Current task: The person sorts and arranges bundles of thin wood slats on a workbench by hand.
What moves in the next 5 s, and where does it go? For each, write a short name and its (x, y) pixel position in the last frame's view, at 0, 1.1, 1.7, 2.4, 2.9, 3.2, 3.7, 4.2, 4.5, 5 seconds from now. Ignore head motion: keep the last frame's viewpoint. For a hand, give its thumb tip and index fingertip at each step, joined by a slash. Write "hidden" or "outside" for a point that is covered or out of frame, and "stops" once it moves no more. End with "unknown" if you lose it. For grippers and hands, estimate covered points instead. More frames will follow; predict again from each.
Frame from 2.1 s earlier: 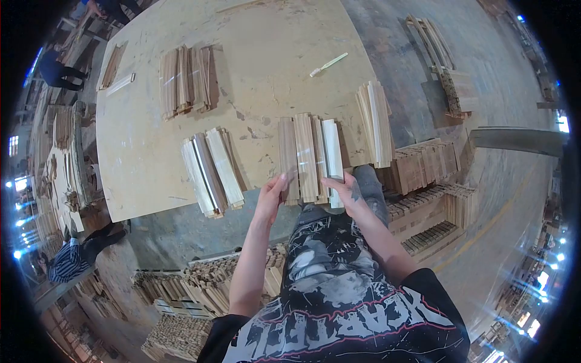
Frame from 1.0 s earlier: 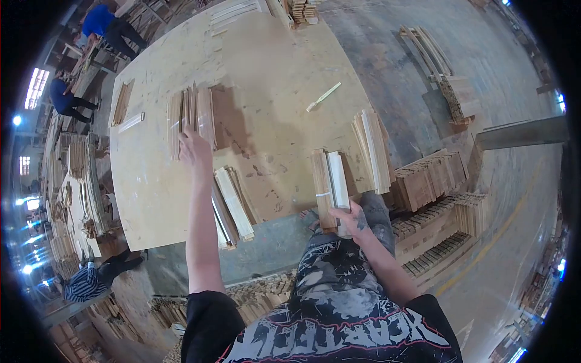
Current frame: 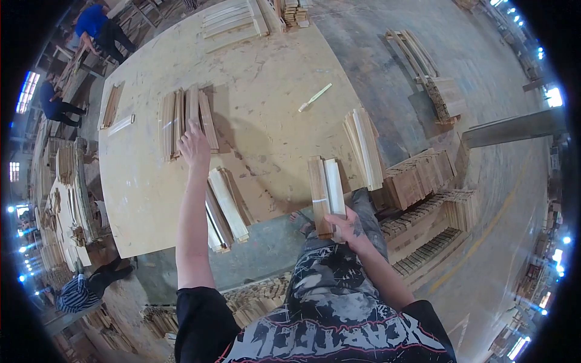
stack of light tan slat bundles: (363, 148) (363, 148) (363, 148) (363, 148) (357, 158) (305, 190) (306, 193) (316, 189) stops
tan taped slat bundle: (319, 196) (313, 200) (228, 206) (215, 197) (220, 205) stops
white slat bundle: (334, 194) (327, 201) (254, 204) hidden hidden hidden hidden hidden hidden hidden
flat golden-brown slat bundle: hidden hidden hidden hidden hidden (287, 185) (277, 198) (263, 191) (262, 195) (262, 199)
grey-brown taped slat bundle: hidden hidden hidden hidden hidden hidden (291, 195) (278, 192) stops
left hand: (200, 132)/(188, 123) (184, 146)/(192, 158) (225, 217)/(218, 212) (236, 217)/(225, 211) (292, 204)/(288, 198) (300, 205)/(298, 204) (274, 207)/(279, 207) (280, 207)/(270, 202) (264, 206)/(266, 207) (269, 222)/(271, 221)
right hand: (327, 217)/(328, 208) (320, 224)/(322, 213) (259, 220)/(263, 212) (331, 180)/(341, 159) (348, 175)/(356, 162) (309, 204)/(306, 198) (308, 208)/(302, 202) (312, 205)/(308, 198) (313, 202)/(314, 195) (314, 201)/(315, 195)

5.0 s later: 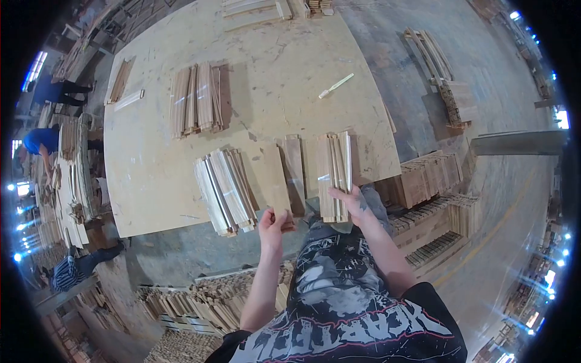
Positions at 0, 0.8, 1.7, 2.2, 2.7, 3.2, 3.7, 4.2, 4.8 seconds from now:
stack of pale and white slat bundles: (226, 191) (226, 191) (226, 191) (226, 191) (226, 191) (226, 191) (239, 190) stops
stack of light tan slat bundles: (335, 176) (334, 178) (326, 177) (300, 178) (264, 178) (264, 180) (248, 183) (244, 181) (244, 177)
flat golden-brown slat bundle: (276, 183) (202, 102) stops
grey-brown taped slat bundle: (295, 168) (295, 168) (306, 173) hidden hidden hidden hidden hidden hidden
left hand: (280, 208)/(282, 207) (201, 134)/(207, 139) (312, 195)/(297, 183) (309, 202)/(284, 185) (279, 201)/(252, 185) (225, 214)/(217, 212) (222, 198)/(215, 195) (179, 142)/(167, 141) (232, 224)/(216, 223)
right hand: (330, 190)/(329, 184) (329, 192)/(329, 186) (327, 188)/(324, 185) (313, 187)/(304, 199) (276, 187)/(281, 184) (259, 191)/(279, 158) (237, 195)/(244, 168) (236, 194)/(247, 165) (241, 193)/(255, 166)

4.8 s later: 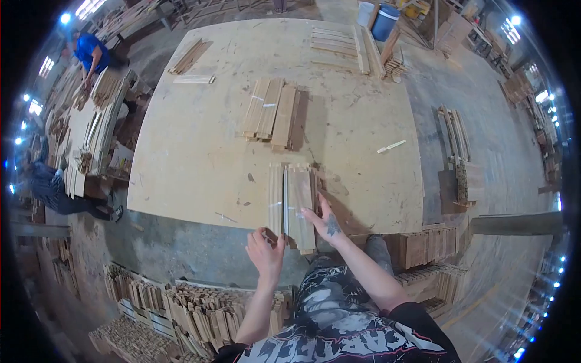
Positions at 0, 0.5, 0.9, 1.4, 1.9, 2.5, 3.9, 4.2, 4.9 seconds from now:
stack of pale and white slat bundles: (290, 205) (293, 203) (294, 203) (293, 206) (294, 206) (297, 206) (290, 202) (283, 206) (274, 208)
left hand: (281, 237)/(265, 231) (288, 210)/(282, 209) (285, 207)/(280, 205) (284, 213)/(280, 212) (272, 207)/(266, 200) (275, 212)/(269, 204) (286, 210)/(273, 201) (272, 209)/(271, 202) (241, 248)/(252, 236)
right hand: (304, 211)/(318, 192) (305, 211)/(314, 194) (311, 210)/(315, 198) (310, 210)/(315, 197) (307, 210)/(315, 196) (314, 208)/(315, 197) (306, 207)/(308, 202) (290, 214)/(297, 206) (278, 165)/(282, 163)

